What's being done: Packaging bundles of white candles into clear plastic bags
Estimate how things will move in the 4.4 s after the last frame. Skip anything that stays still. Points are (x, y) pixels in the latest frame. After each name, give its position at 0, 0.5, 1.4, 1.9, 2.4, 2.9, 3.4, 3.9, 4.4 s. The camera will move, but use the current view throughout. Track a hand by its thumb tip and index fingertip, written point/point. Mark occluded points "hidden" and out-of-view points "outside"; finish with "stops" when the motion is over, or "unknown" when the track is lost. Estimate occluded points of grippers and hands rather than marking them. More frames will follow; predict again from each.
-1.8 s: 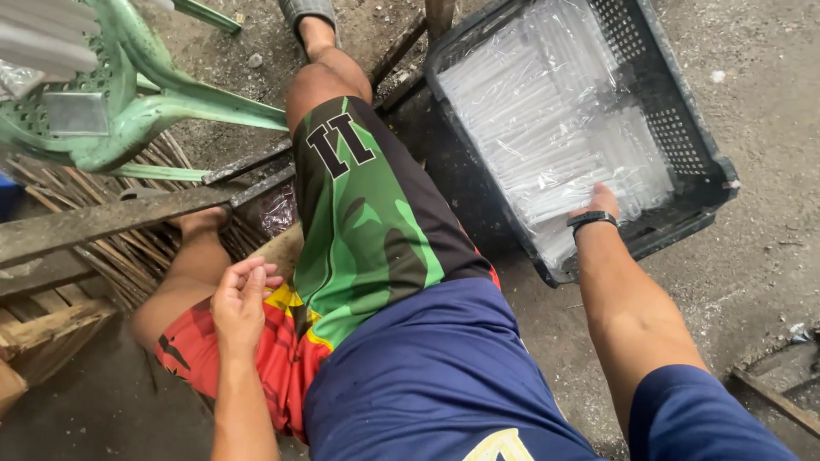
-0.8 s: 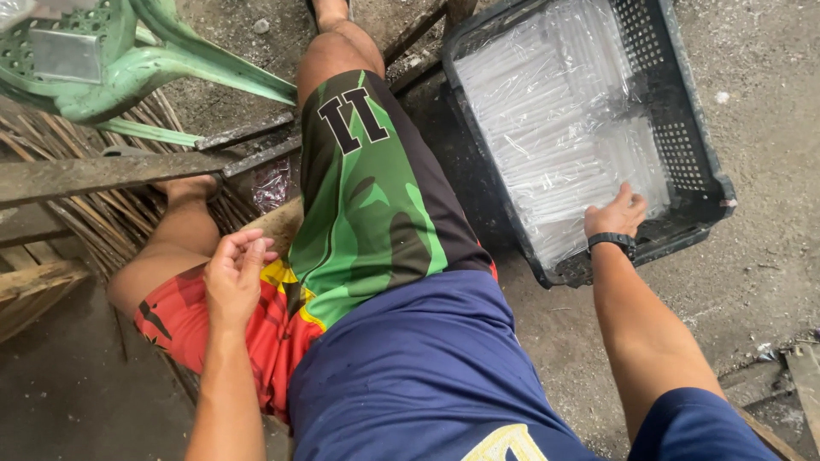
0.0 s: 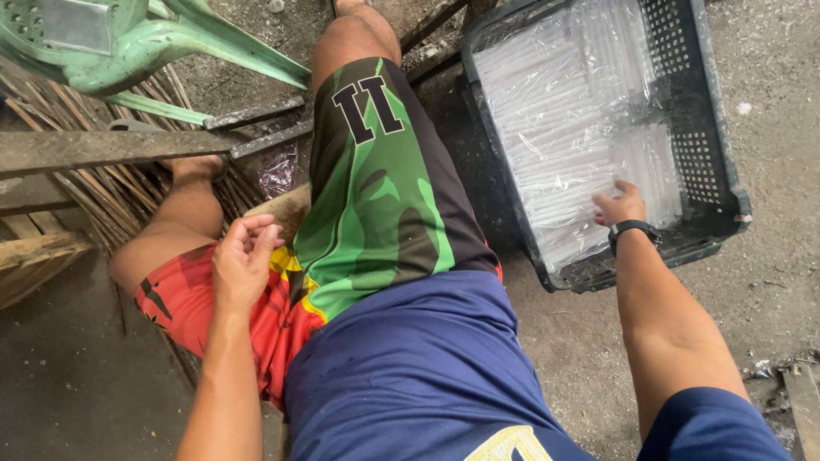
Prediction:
left hand: (272, 228)/(272, 220) (271, 230)/(270, 220) (275, 227)/(272, 218) (276, 228)/(270, 220) (277, 226)/(270, 215) (254, 243)/(246, 233) (247, 247)/(239, 240) (186, 234)/(181, 218) outside
right hand: (593, 196)/(618, 183) (588, 186)/(616, 180) (589, 190)/(620, 167) (573, 196)/(602, 156) (556, 200)/(578, 155) (560, 177)/(579, 135) outside outside outside

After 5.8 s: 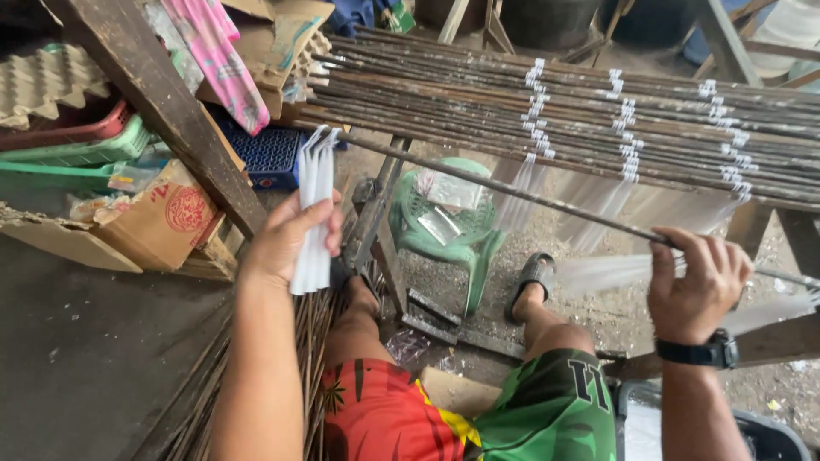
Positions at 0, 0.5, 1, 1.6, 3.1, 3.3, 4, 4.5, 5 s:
bundle of white candles: (314, 218) (312, 296) (466, 369) (448, 305) (467, 308) (466, 310) (467, 311) (458, 305) (415, 312)
clear plastic bag: (439, 225) (439, 225) (439, 225) (439, 225) (444, 184) (446, 207) (447, 210) (452, 214) (451, 248)
long wooden rod: (564, 209) (554, 227) (529, 231) stops
left hand: (333, 204)/(339, 196) (320, 298)/(335, 286) (487, 367)/(488, 367) (454, 329)/(445, 335) (461, 328)/(450, 329) (460, 327)/(450, 328) (462, 329)/(450, 332) (460, 330)/(450, 333) (435, 337)/(429, 344)
right hand: (655, 240)/(658, 233) (617, 245)/(623, 240) (484, 303)/(464, 310) (453, 250)/(452, 254) (449, 184)/(449, 185) (441, 205)/(439, 201) (444, 203)/(450, 203) (459, 207)/(465, 200) (463, 280)/(472, 282)

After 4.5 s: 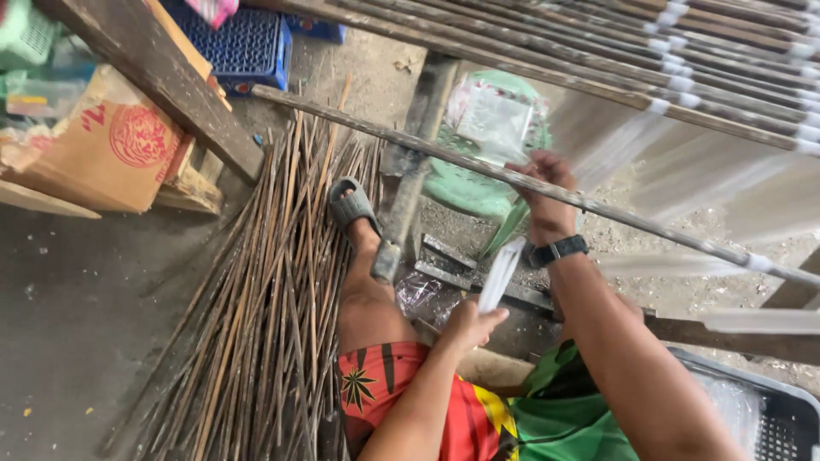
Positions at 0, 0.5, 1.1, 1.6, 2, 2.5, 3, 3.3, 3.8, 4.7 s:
bundle of white candles: (498, 279) (460, 309) (535, 406) (547, 398) (525, 438) (471, 401) (433, 367) (589, 421) (526, 371) (515, 392)
clear plastic bag: (510, 173) (534, 254) outside outside outside outside (585, 443) (604, 459) (587, 401) (573, 390)
left hand: (504, 315)/(488, 312) (488, 344)/(478, 349) outside (563, 455)/(544, 460) outside (509, 453)/(497, 449) (484, 404)/(479, 392) outside/(591, 437) (550, 419)/(545, 418) (517, 422)/(494, 403)
right hand: (526, 167)/(534, 157) (546, 295)/(558, 298) outside/(622, 450) (632, 447)/(615, 448) (628, 408)/(552, 380) outside/(550, 445) (604, 426)/(606, 429) (602, 439)/(604, 443) (590, 441)/(592, 425) (608, 398)/(608, 387)

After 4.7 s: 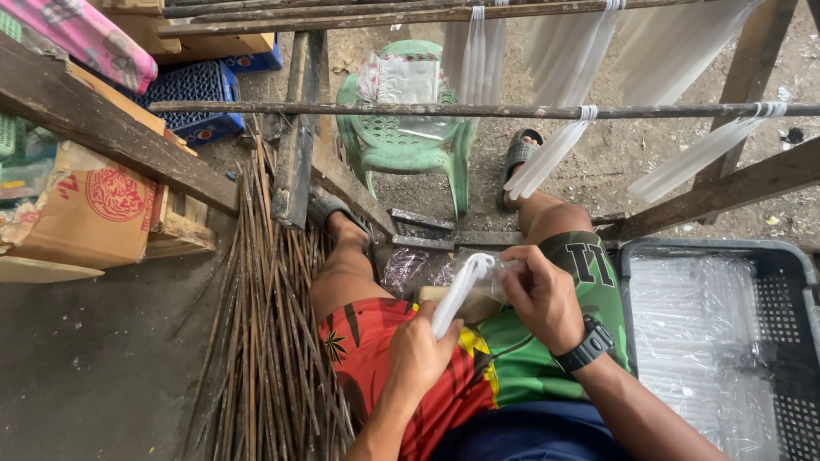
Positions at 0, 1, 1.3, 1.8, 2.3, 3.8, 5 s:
bundle of white candles: (454, 301) (479, 294) (470, 290) (459, 296) (483, 316) (500, 301) (508, 324)
clear plastic bag: (484, 277) (496, 265) (491, 251) (487, 252) (499, 248) (496, 306) (498, 326)
left hand: (459, 324)/(440, 316) (496, 313)/(489, 307) (488, 309)/(485, 311) (473, 323)/(482, 315) (495, 333)/(503, 331) (469, 354)/(495, 330) (447, 328)/(448, 321)
right hand: (507, 271)/(507, 262) (491, 269)/(480, 259) (502, 258)/(493, 240) (520, 227)/(518, 223) (508, 254)/(494, 240) (507, 285)/(492, 270) (623, 319)/(541, 296)

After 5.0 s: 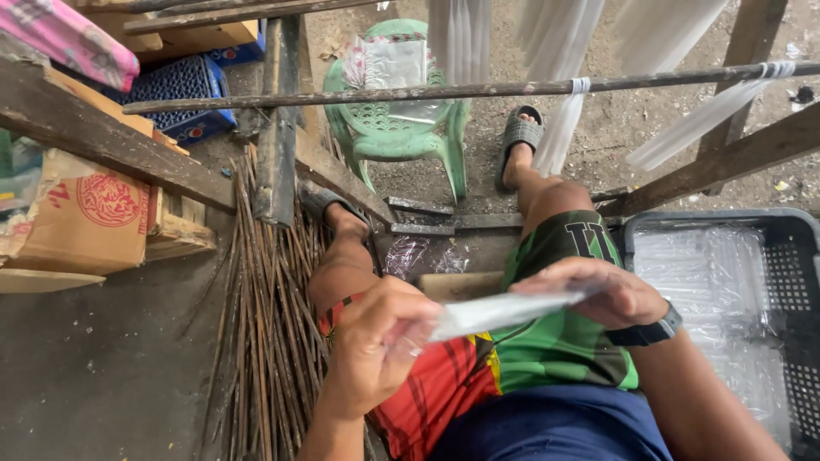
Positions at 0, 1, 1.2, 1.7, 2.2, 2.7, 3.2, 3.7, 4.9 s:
bundle of white candles: (497, 314) (493, 304) (493, 314) (505, 286) (631, 284) outside (696, 417) (676, 415) (682, 412)
clear plastic bag: (487, 316) (498, 281) (496, 293) (515, 264) (652, 268) outside (702, 421) (681, 418) (687, 415)
left hand: (433, 322)/(434, 314) (471, 300)/(450, 253) (474, 282)/(474, 246) (492, 306)/(485, 273) (512, 335)/(521, 310) (481, 309)/(481, 303) (495, 308)/(494, 302) (499, 305)/(497, 300) (492, 307)/(490, 299)
right hand: (615, 302)/(532, 282) (490, 270)/(476, 263) (484, 273)/(470, 268) (517, 241)/(503, 231) (664, 269)/(627, 233) outside (732, 417)/(722, 412) (719, 409)/(711, 416) (692, 413)/(731, 396)

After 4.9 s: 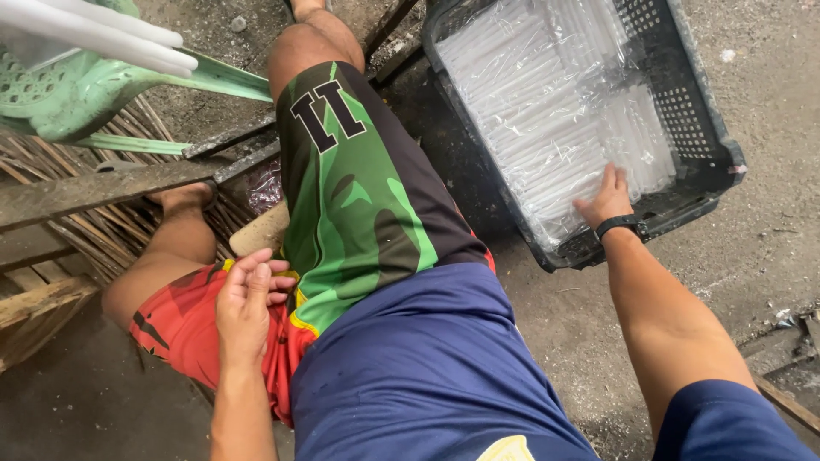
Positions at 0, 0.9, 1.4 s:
bundle of white candles: (566, 207) (560, 209) (549, 208)
clear plastic bag: (571, 207) (565, 209) (554, 207)
right hand: (576, 203)/(608, 166) (556, 191)/(602, 167) (548, 171)/(585, 128)

